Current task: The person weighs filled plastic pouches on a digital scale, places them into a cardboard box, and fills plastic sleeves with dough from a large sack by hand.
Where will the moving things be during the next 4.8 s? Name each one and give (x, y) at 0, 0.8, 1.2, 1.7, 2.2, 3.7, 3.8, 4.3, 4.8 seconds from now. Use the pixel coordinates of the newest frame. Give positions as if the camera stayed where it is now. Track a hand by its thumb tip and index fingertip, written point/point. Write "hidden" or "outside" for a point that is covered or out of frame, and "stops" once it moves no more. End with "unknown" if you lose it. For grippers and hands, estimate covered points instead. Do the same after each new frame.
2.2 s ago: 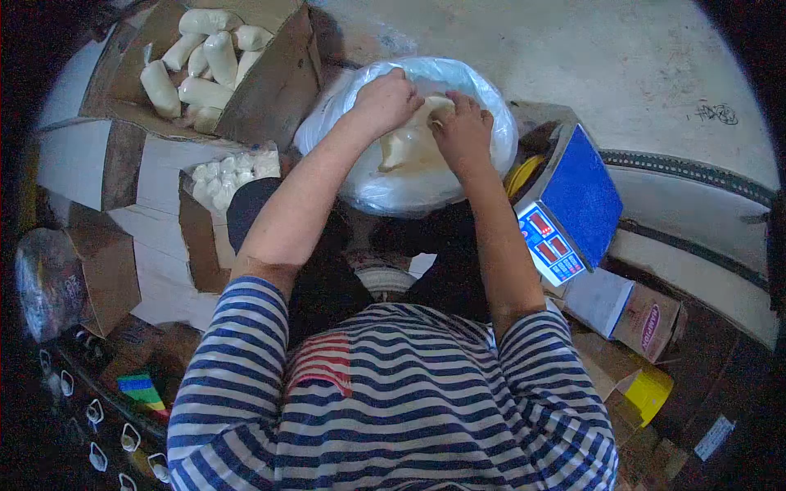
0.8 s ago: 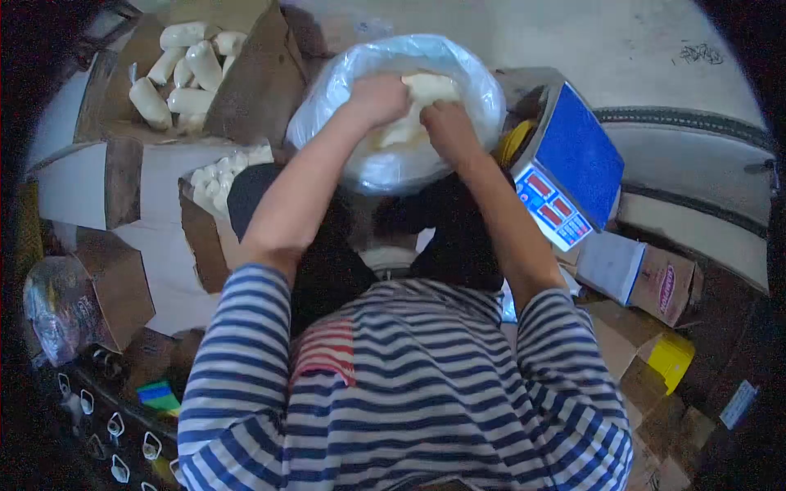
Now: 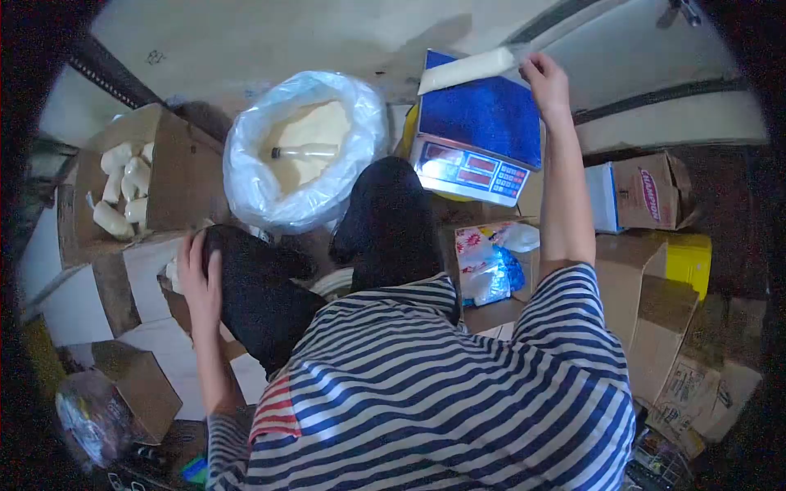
filled plastic pouch: (468, 70) (486, 106) stops
clear cut-bottle scoop: (305, 152) (305, 152) (305, 152) (305, 152) (281, 147) (292, 127) (296, 121) (532, 124) (547, 148)
left hand: (214, 253)/(203, 234) (222, 264)/(205, 242) (253, 139)/(267, 133) (266, 179)/(258, 152) (198, 263)/(199, 249) (194, 256)/(197, 242) (196, 257)/(199, 244) (203, 261)/(203, 248) (211, 259)/(210, 248)
right hand: (521, 59)/(522, 61) (533, 135)/(538, 130) (325, 131)/(336, 96) (306, 130)/(294, 121) (278, 149)/(276, 145) (303, 134)/(298, 114) (311, 130)/(306, 105) (539, 149)/(546, 126) (555, 163)/(563, 149)

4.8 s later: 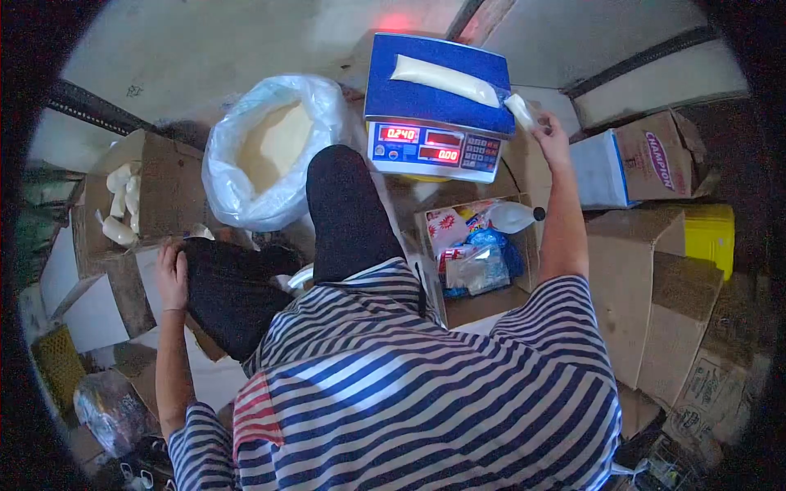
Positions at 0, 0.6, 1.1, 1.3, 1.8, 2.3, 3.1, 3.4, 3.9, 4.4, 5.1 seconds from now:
clear cut-bottle scoop: (524, 114) (519, 107) (517, 95) (518, 91) (518, 95) (521, 94) (524, 95) (527, 101) (540, 101) (347, 84) (267, 153)
left hand: (180, 255)/(180, 246) (181, 252)/(181, 245) (181, 251)/(180, 243) (181, 252)/(181, 244) (179, 254)/(178, 245) (178, 253)/(178, 245) (179, 254)/(177, 245) (179, 254)/(176, 245) (218, 289)/(213, 274) (222, 287)/(223, 284) (240, 269)/(238, 252)
right hand: (532, 129)/(540, 112) (526, 117)/(528, 99) (526, 99)/(518, 80) (524, 91)/(512, 75) (529, 98)/(520, 82) (534, 99)/(526, 82) (534, 100)/(531, 83) (535, 111)/(534, 92) (547, 114)/(550, 96) (358, 91)/(351, 67) (513, 99)/(523, 96)

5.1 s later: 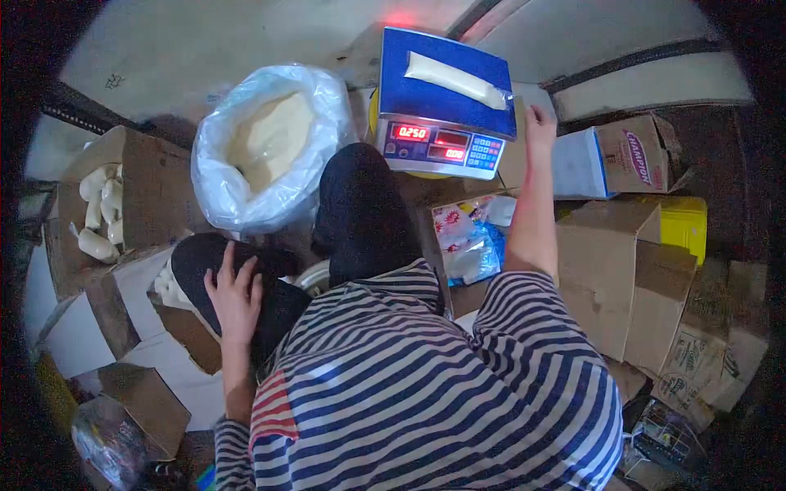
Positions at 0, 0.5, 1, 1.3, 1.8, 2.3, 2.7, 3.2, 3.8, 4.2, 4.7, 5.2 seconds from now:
filled plastic pouch: (457, 80) (451, 76) (470, 29) (448, 25) (451, 72) (452, 76) (452, 76) (445, 42) (128, 241) (179, 342) (214, 295) (213, 277)
left hand: (255, 280)/(250, 262) (254, 278)/(247, 259) (253, 281)/(244, 261) (253, 281)/(245, 261) (259, 275)/(251, 255) (256, 277)/(248, 258) (255, 278)/(247, 258) (262, 281)/(253, 262) (134, 343)/(104, 316) (170, 360)/(166, 356) (210, 306)/(212, 305) (215, 289)/(216, 288)
right hand: (522, 105)/(530, 102) (509, 77)/(511, 74) outside outside/(514, 4) (502, 92)/(501, 92) (518, 113)/(521, 110) (504, 114)/(516, 100) (491, 20)/(488, 1) (93, 248)/(87, 245) (161, 355)/(152, 359) (260, 218)/(240, 194) (288, 194)/(276, 164)

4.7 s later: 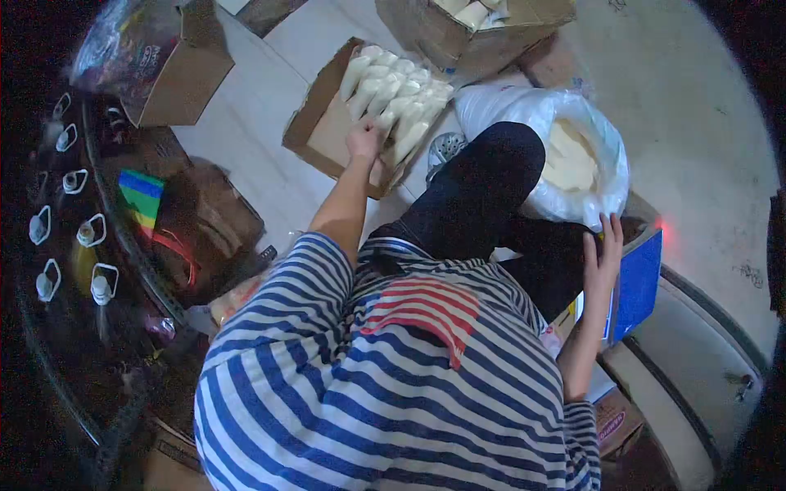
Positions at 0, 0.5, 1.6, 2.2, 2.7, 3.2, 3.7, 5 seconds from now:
filled plastic pouch: (383, 124) (406, 119) hidden hidden hidden hidden hidden hidden
large plastic-lined sack: (562, 156) (562, 156) (562, 156) (562, 156) (580, 160) (582, 155) (594, 140) (555, 143)
left hand: (378, 127)/(377, 128) (403, 131)/(402, 130) outside (571, 142)/(561, 128) (575, 116)/(563, 113) (571, 97)/(563, 94) (573, 84)/(568, 84) (572, 94)/(564, 98)
right hand: (587, 234)/(602, 213) (602, 250)/(618, 233) (593, 309)/(614, 289) (643, 241)/(645, 235) (620, 191)/(617, 195) (625, 194)/(623, 194) (645, 188)/(642, 190) (608, 139)/(602, 135)

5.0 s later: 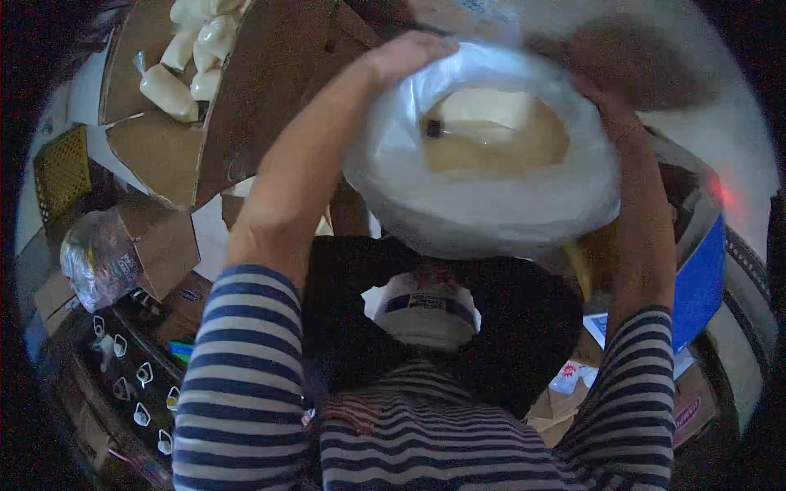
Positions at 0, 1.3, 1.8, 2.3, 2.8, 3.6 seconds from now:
large plastic-lined sack: (484, 145) (492, 160) (492, 150) (482, 147) (490, 144) hidden
left hand: (457, 47)/(459, 56) (419, 165)/(386, 133) (402, 184)/(362, 151) (403, 162)/(387, 155) (382, 145)/(403, 139) unknown
right hand: (580, 74)/(569, 67) (551, 185)/(601, 198) (564, 206)/(559, 191) (530, 218)/(529, 208) (530, 211)/(538, 198) unknown

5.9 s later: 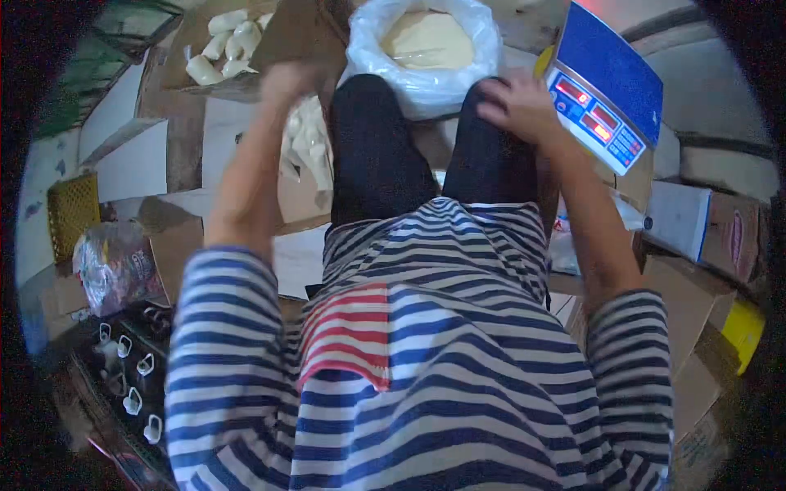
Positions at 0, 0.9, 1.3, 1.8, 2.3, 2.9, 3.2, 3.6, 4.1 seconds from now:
empty clear plastic sleeve: hidden hidden (571, 250) (560, 243) (564, 244) (607, 247) (655, 249) (580, 89) (506, 33)
left hand: (334, 87)/(326, 77) (465, 477)/(515, 424) (316, 199)/(312, 182) (349, 244)/(338, 232) (358, 251)/(360, 240) (359, 202)/(359, 190) (478, 128)/(499, 100) (535, 68)/(546, 34) (450, 9)/(461, 3)
right hand: (482, 120)/(480, 93) (575, 244)/(578, 228) (588, 258)/(591, 254) (573, 229)/(583, 237) (575, 233)/(577, 238) (625, 250)/(625, 246) (674, 209)/(668, 205) (575, 30)/(550, 19) outside

